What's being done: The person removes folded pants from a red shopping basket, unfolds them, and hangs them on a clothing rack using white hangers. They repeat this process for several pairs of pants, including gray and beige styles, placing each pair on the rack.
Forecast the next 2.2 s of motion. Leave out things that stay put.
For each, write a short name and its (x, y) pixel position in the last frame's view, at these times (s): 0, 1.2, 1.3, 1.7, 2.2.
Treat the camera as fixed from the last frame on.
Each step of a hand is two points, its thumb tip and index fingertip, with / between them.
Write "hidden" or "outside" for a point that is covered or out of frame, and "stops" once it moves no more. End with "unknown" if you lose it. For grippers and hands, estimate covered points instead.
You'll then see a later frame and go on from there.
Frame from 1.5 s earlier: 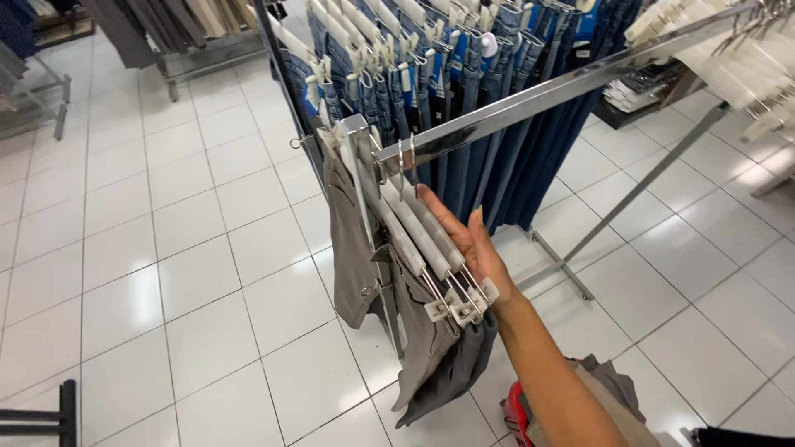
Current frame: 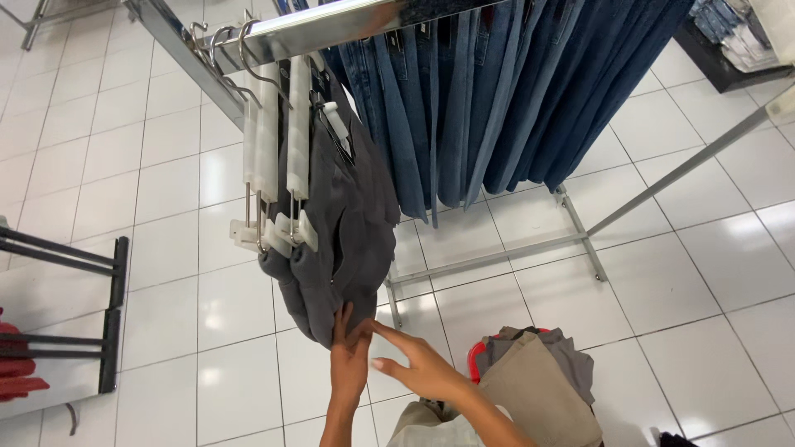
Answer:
red shopping basket: (509, 370) (509, 370) (509, 370) (525, 410) (545, 401)
left hand: (366, 329)/(344, 304) (479, 354)/(478, 345) (482, 352)/(481, 348) (511, 326)/(508, 333) (527, 323)/(527, 324)
right hand: (376, 360)/(372, 321) outside outside outside outside

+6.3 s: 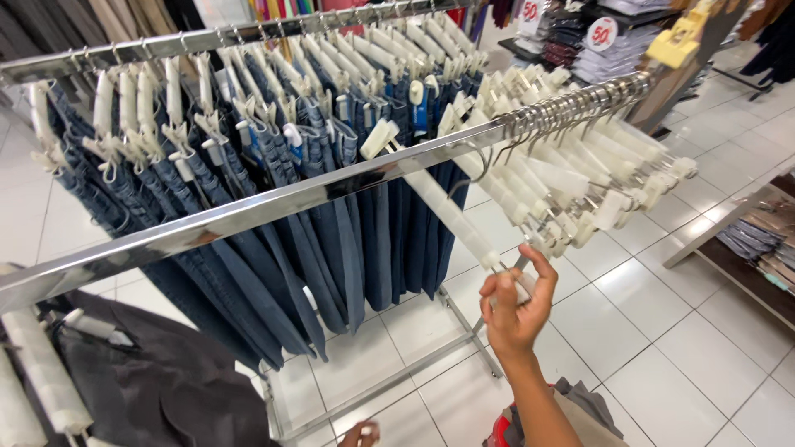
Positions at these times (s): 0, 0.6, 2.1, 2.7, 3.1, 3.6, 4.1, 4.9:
beige pants: (584, 428) (584, 428) (584, 428) outside outside outside outside outside
white clip hanger: (447, 209) (439, 394) outside outside outside outside outside outside
left hand: (376, 430)/(380, 426) (374, 342)/(384, 343) outside outside outside (588, 407)/(578, 400) (592, 414)/(585, 407) (586, 414)/(582, 408)
right hand: (508, 273)/(519, 250) (505, 423)/(500, 423) outside outside outside outside outside outside

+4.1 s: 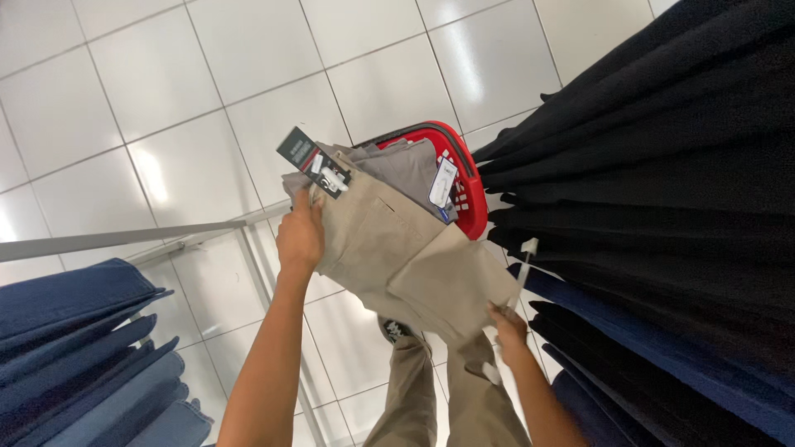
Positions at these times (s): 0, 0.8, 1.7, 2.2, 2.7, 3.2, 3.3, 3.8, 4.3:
beige pants: (397, 255) (369, 229) (346, 237) (364, 250) (344, 253) (375, 215) (372, 217) (379, 223) (382, 216)
white clip hanger: (513, 304) (442, 273) (410, 221) (435, 229) (519, 165) (503, 200) (506, 208) (529, 224) (529, 226)
left hand: (319, 202)/(313, 198) (321, 203)/(314, 199) (395, 230)/(376, 235) (341, 296)/(339, 297) (210, 300)/(222, 297) (303, 270)/(280, 271) (306, 267)/(285, 271) (282, 292)/(291, 300) (308, 314)/(294, 311)
right hand: (485, 303)/(497, 308) (420, 275)/(412, 279) (395, 241)/(400, 248) (423, 243)/(426, 242) (484, 177)/(491, 172) (487, 209)/(491, 200) (487, 214)/(491, 213) (517, 231)/(522, 232) (518, 236)/(521, 234)

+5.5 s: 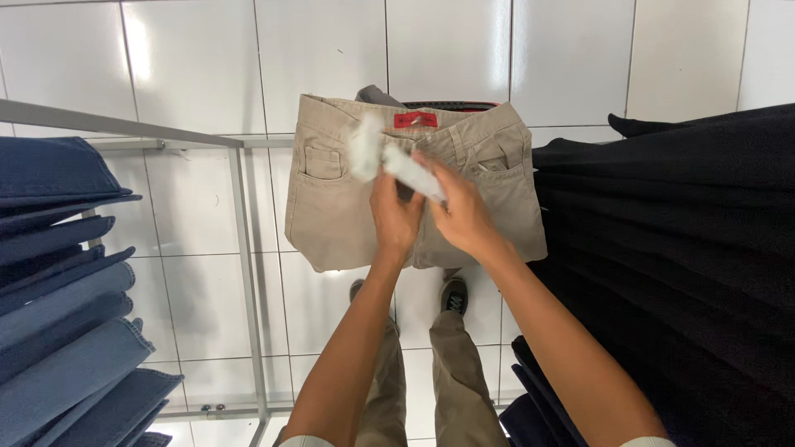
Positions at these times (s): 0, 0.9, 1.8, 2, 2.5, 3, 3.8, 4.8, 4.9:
beige pants: (416, 189) (412, 184) (419, 185) (408, 188) (404, 197) (404, 196) (402, 197) (381, 202) (380, 201)
white clip hanger: (422, 181) (451, 138) (446, 126) (423, 142) (416, 139) (416, 140) (409, 148) (397, 120) (397, 123)
left hand: (424, 185)/(405, 161) (418, 168)/(419, 163) (371, 148)/(290, 96) (331, 145)/(291, 114) (337, 154)/(309, 122) (343, 166)/(323, 125) (327, 169)/(324, 153) (296, 164)/(298, 154) (296, 166)/(295, 157)
right hand: (432, 192)/(417, 154) (427, 167)/(432, 166) (445, 149)/(468, 137) (433, 152)/(437, 129) (438, 148)/(433, 125) (432, 150)/(423, 123) (315, 163)/(310, 139) (314, 148)/(308, 134) (312, 149)/(306, 137)

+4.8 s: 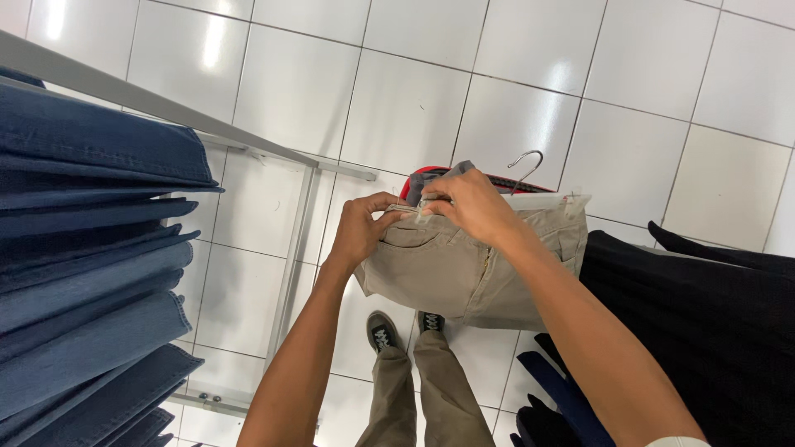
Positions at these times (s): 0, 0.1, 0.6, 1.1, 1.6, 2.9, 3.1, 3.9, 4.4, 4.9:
beige pants: (472, 263) (471, 263) (471, 261) (482, 255) (493, 260) (484, 300) (486, 298) (509, 301) (518, 302) (518, 301)
white clip hanger: (503, 202) (503, 205) (498, 201) (487, 193) (473, 205) (461, 258) (461, 257) (466, 259) (476, 253) (480, 257)
left hand: (410, 215)/(412, 207) (409, 216)/(409, 208) (408, 216)/(408, 205) (417, 203)/(412, 183) (396, 214)/(388, 195) (390, 259)/(389, 235) (392, 260)/(388, 236) (562, 267)/(554, 251) (567, 250)/(553, 236) (576, 261)/(560, 252)
right hand: (428, 206)/(423, 192) (427, 206)/(422, 194) (426, 208)/(416, 188) (573, 165)/(587, 144) (568, 221)/(569, 218) (554, 283)/(551, 272) (546, 279)/(550, 271) (540, 281)/(547, 265) (564, 282)/(559, 280) (572, 281)/(563, 279)

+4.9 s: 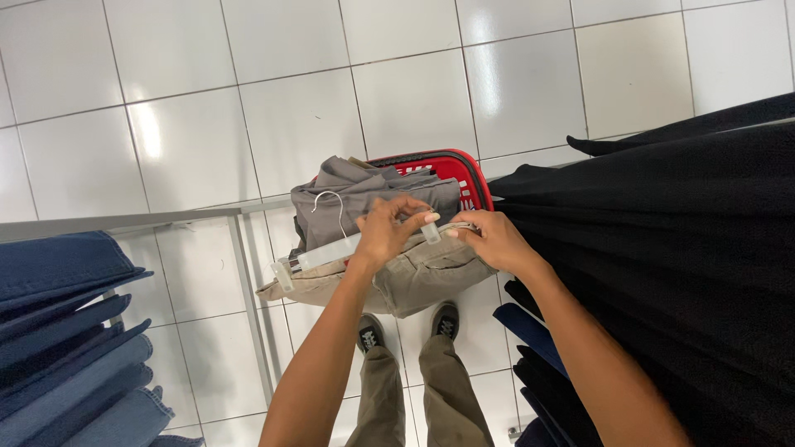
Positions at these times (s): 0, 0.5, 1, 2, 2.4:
beige pants: (397, 276) (396, 276) (392, 267) (367, 298) (388, 320)
white clip hanger: (352, 247) (355, 249) (352, 239) (370, 274) (381, 310)
left hand: (438, 215)/(428, 211) (440, 227)/(431, 217) (344, 261)/(331, 238) (285, 318)/(282, 291) (318, 331)/(323, 317)
right hand: (455, 233)/(449, 234) (452, 233)/(446, 234) (483, 202)/(481, 191) (442, 263)/(440, 253) (457, 311)/(434, 283)

